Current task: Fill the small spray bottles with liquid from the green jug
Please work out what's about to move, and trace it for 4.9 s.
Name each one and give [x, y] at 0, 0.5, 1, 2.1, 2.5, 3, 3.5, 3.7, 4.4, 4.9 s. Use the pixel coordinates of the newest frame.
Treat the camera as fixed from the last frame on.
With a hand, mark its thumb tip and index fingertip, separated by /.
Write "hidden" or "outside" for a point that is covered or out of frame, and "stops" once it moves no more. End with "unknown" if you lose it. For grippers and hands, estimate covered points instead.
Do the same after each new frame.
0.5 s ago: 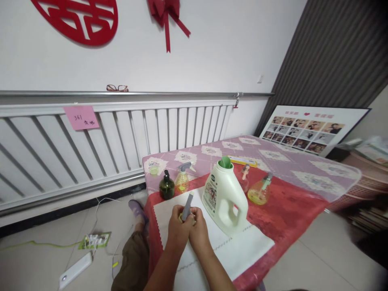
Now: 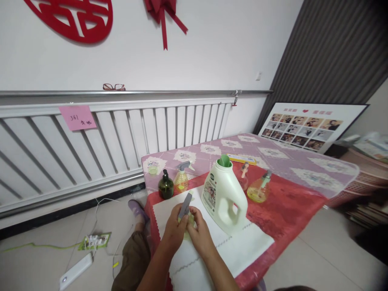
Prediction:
yellow spray bottle with grey trigger: [186, 221] [185, 224] [186, 223] [185, 216] [185, 217] [185, 219] [185, 223] [188, 224] [192, 227] [193, 226]
left hand: [186, 215]/[187, 205] [187, 214]/[188, 203] [185, 214]/[184, 207] [185, 220]/[181, 209] [186, 217]/[182, 209] [187, 224]/[184, 207] [189, 232]/[176, 213] [189, 241]/[176, 220] [187, 249]/[180, 221] [185, 242]/[183, 216]
right hand: [186, 217]/[186, 208] [190, 215]/[187, 204] [188, 214]/[184, 203] [183, 215]/[187, 209] [185, 217]/[185, 211] [185, 221]/[188, 209] [188, 229]/[192, 217] [193, 226]/[194, 216] [198, 231]/[199, 219] [197, 235]/[202, 219]

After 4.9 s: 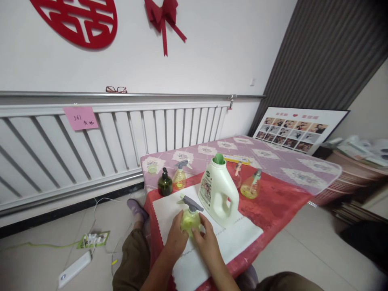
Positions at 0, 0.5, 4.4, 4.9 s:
yellow spray bottle with grey trigger: [190, 219] [192, 221] [272, 202] [273, 202]
right hand: [194, 226]/[198, 213] [193, 224]/[197, 210] [264, 206]/[277, 198] [265, 203]/[286, 198]

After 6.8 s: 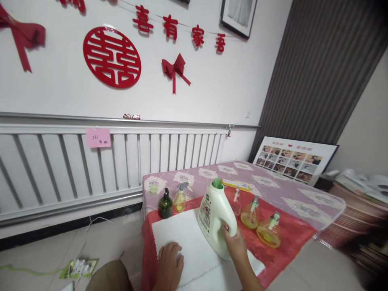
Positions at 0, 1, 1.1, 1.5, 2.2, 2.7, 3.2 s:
yellow spray bottle body: [179, 202] [179, 202] [179, 202] [179, 202] [179, 202] [179, 201] [181, 232]
grey trigger spray head: [183, 187] [183, 187] [183, 187] [183, 187] [183, 187] [182, 185] [188, 209]
left hand: [177, 257]/[181, 250] [176, 261]/[180, 252] [176, 261]/[180, 253] [176, 263]/[181, 254] [177, 261]/[182, 253] [177, 263]/[182, 252] [179, 264]/[170, 238]
right hand: [223, 225]/[226, 227] [224, 227]/[226, 229] [224, 228]/[226, 230] [226, 242]/[230, 237] [185, 207]/[188, 201] [178, 188]/[181, 185] [183, 218]/[182, 215]

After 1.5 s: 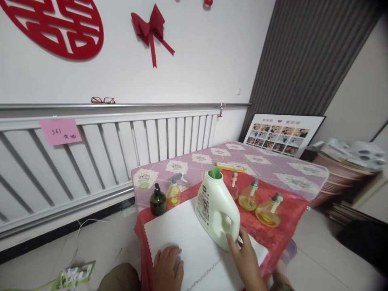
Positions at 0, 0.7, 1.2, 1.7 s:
yellow spray bottle body: [173, 195] [173, 195] [173, 194] [178, 232]
grey trigger spray head: [176, 178] [176, 178] [175, 177] [183, 208]
left hand: [176, 262]/[180, 251] [176, 262]/[181, 251] [177, 263]/[181, 249] [178, 265]/[167, 238]
right hand: [229, 234]/[232, 226] [181, 201]/[183, 194] [171, 180]/[174, 176] [178, 218]/[177, 213]

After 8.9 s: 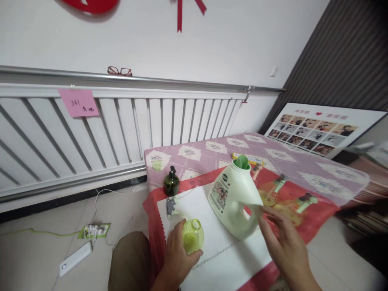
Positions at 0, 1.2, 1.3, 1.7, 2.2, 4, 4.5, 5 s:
pale green detergent jug: [235, 199] [237, 201] [237, 201] [235, 200] [260, 210] hidden [298, 234] [298, 232]
yellow spray bottle body: [192, 236] [204, 220] stops
left hand: [193, 251]/[183, 222] [209, 234]/[196, 207] [208, 235]/[195, 208] [208, 235]/[195, 208] [207, 234]/[194, 207] [205, 231]/[192, 207] stops
right hand: [257, 217]/[258, 209] [247, 212]/[249, 214] [247, 212]/[249, 213] [244, 206]/[246, 205] [268, 201]/[271, 202] unknown

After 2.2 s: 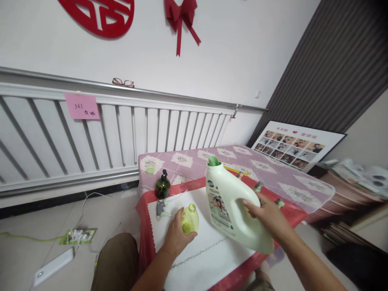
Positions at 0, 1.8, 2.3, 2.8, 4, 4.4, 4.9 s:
pale green detergent jug: [235, 208] hidden [257, 224] [257, 221] [256, 219] stops

